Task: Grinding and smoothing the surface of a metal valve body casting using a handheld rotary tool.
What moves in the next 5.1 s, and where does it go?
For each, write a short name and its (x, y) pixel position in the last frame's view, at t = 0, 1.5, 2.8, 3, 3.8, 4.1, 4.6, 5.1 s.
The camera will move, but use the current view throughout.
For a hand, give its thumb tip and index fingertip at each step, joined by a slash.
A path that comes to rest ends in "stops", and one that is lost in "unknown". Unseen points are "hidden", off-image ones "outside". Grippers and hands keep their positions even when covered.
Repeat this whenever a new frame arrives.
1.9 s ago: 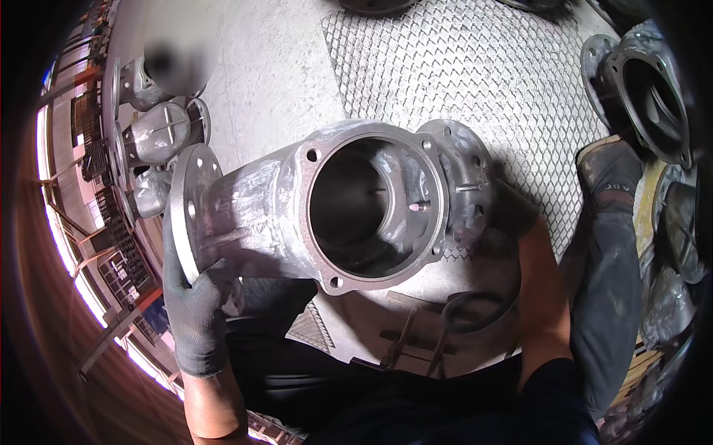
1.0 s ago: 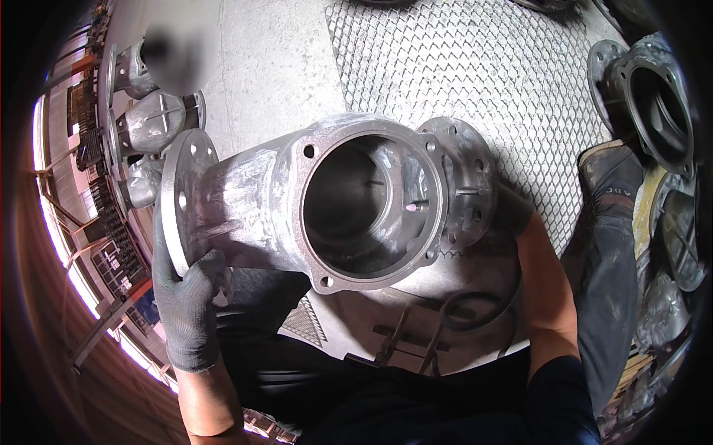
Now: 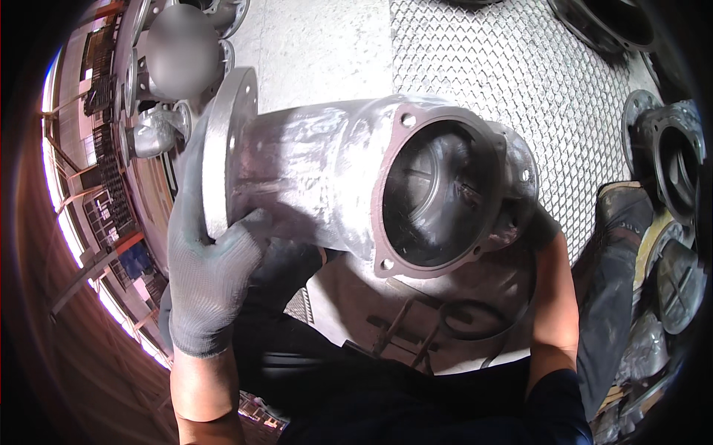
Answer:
flanged metal valve body casting: (365, 180) (371, 177) (369, 184) (367, 183) (366, 184) (364, 186) (395, 194) (389, 223)
handheld rotary grinder with air hose: (471, 196) hidden (450, 177) (442, 186) (441, 161) (433, 180) (530, 223) (490, 253)
left hand: (250, 216)/(214, 129) (257, 204)/(230, 122) (238, 220)/(203, 149) (238, 215)/(205, 152) (235, 220)/(194, 155) (234, 221)/(195, 158) (290, 218)/(241, 124) (313, 251)/(243, 166)
right hand: (488, 220)/(480, 194) (473, 207)/(471, 171) (481, 211)/(474, 189) (473, 224)/(470, 194) (475, 191)/(468, 159) (481, 175)/(470, 153) (533, 208)/(525, 205) (490, 271)/(500, 223)

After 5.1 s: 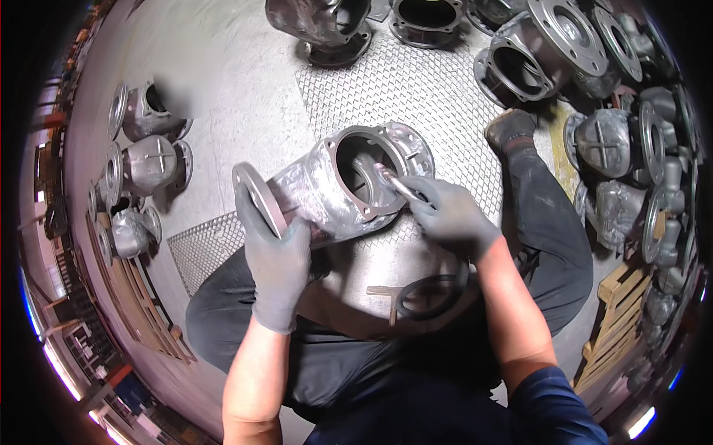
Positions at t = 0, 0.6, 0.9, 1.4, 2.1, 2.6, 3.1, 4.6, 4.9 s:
flanged metal valve body casting: (332, 189) (322, 196) (320, 196) (318, 196) (316, 193) (330, 181) stops
handheld rotary grinder with air hose: (405, 190) (358, 172) (357, 173) (354, 170) (401, 171) (466, 175) (419, 176) (419, 175) (435, 165)
left hand: (294, 223)/(240, 183) (302, 236)/(246, 208) (301, 236)/(246, 208) (300, 234)/(244, 210) (306, 220)/(249, 197) (298, 201)/(245, 167) (276, 225)/(234, 187) stops
right hand: (411, 199)/(402, 172) (370, 193)/(373, 184) (370, 191)/(374, 184) (363, 183)/(365, 179) (416, 192)/(407, 173) (476, 197)/(465, 172) (426, 186)/(415, 165) (418, 187)/(421, 161) (442, 174)/(422, 153)

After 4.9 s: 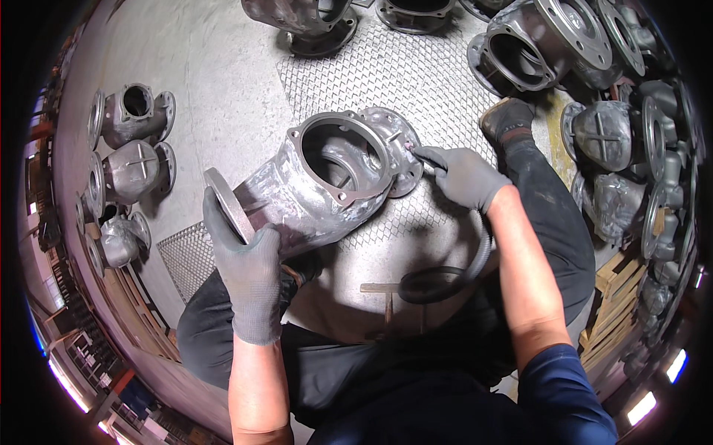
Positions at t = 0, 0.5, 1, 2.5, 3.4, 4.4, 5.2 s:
flanged metal valve body casting: (316, 187) (315, 188) (313, 188) (317, 185) (296, 192) stops
handheld rotary grinder with air hose: (431, 159) (429, 155) (423, 157) (436, 167) (386, 187) (392, 173) (389, 190)
left hand: (265, 231)/(216, 193) (266, 231)/(214, 193) (266, 232)/(214, 192) (272, 227)/(218, 187) (212, 238)/(192, 196) (218, 238)/(194, 193) (218, 237)/(194, 193)
right hand: (439, 169)/(417, 146) (439, 164)/(414, 156) (442, 166)/(412, 156) (449, 180)/(426, 164) (396, 203)/(384, 175) (399, 189)/(393, 165) (395, 213)/(389, 180)

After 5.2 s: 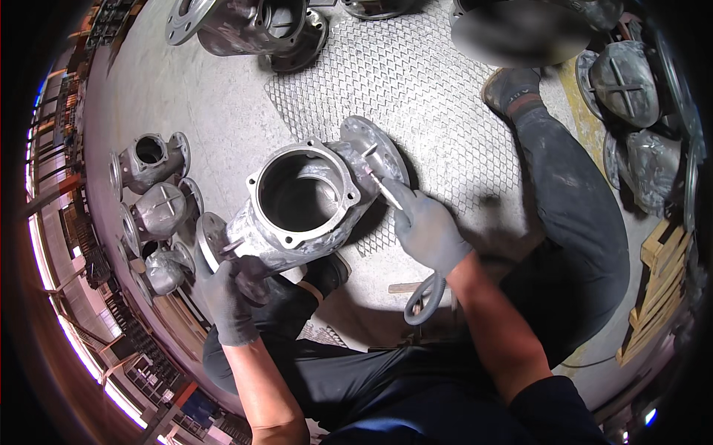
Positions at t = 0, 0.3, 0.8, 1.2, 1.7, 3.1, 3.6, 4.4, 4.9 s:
handheld rotary grinder with air hose: (388, 194) (381, 205) (395, 164) (391, 178) (390, 173) (396, 198) (386, 195) (385, 188) (408, 185)
left hand: (230, 265)/(206, 228) (227, 262)/(202, 229) (232, 260)/(206, 224) (232, 260)/(211, 225) (232, 261)/(211, 227) (224, 254)/(208, 226) (223, 254)/(212, 230) (216, 233)/(219, 222) (204, 221)/(214, 211)
right hand: (398, 217)/(386, 183) (397, 225)/(385, 191) (404, 175)/(388, 154) (416, 181)/(385, 167) (410, 172)/(385, 162) (402, 212)/(398, 187) (390, 216)/(388, 187) (396, 207)/(390, 177) (412, 205)/(407, 171)

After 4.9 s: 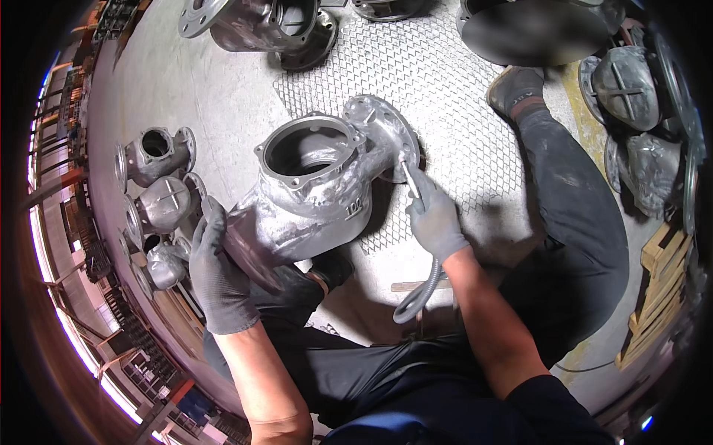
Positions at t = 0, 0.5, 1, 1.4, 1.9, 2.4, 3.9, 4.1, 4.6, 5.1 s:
handheld rotary grinder with air hose: (412, 184) (409, 190) (414, 179) (418, 189) (444, 157) (443, 166) (387, 183) stops
left hand: (212, 211)/(221, 203) (206, 203)/(217, 197) (208, 203)/(215, 198) (211, 200)/(214, 195) (204, 194)/(205, 183) (205, 187)/(205, 180) (215, 176)/(212, 176) stops
right hand: (416, 203)/(411, 169) (413, 206)/(410, 175) (419, 196)/(413, 164) (427, 199)/(419, 174) (457, 157)/(439, 154) (456, 162)/(442, 164) (398, 196)/(391, 174) (400, 196)/(394, 172) stops

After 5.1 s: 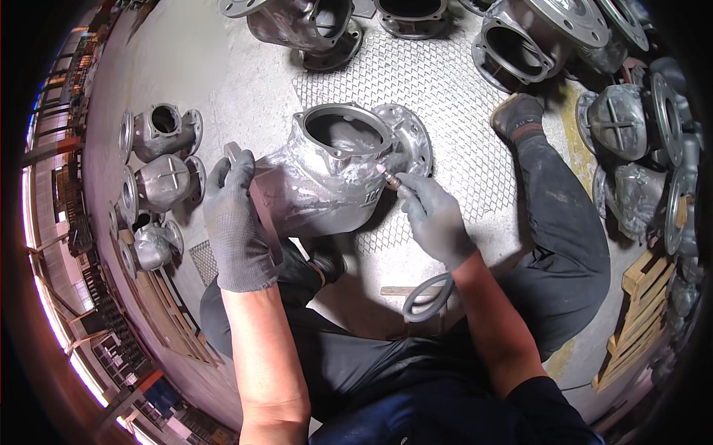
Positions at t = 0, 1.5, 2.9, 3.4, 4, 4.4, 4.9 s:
handheld rotary grinder with air hose: (399, 187) (403, 155) (390, 187) (384, 176) (383, 184) (384, 195) (384, 197)
left hand: (241, 154)/(233, 154) (270, 134)/(255, 130) (265, 140)/(251, 135) stops
right hand: (414, 199)/(405, 177) (434, 152)/(407, 146) (406, 195)/(390, 175) (408, 183)/(393, 165) (403, 191)/(384, 173) (400, 204)/(391, 184) (393, 209)/(389, 189)

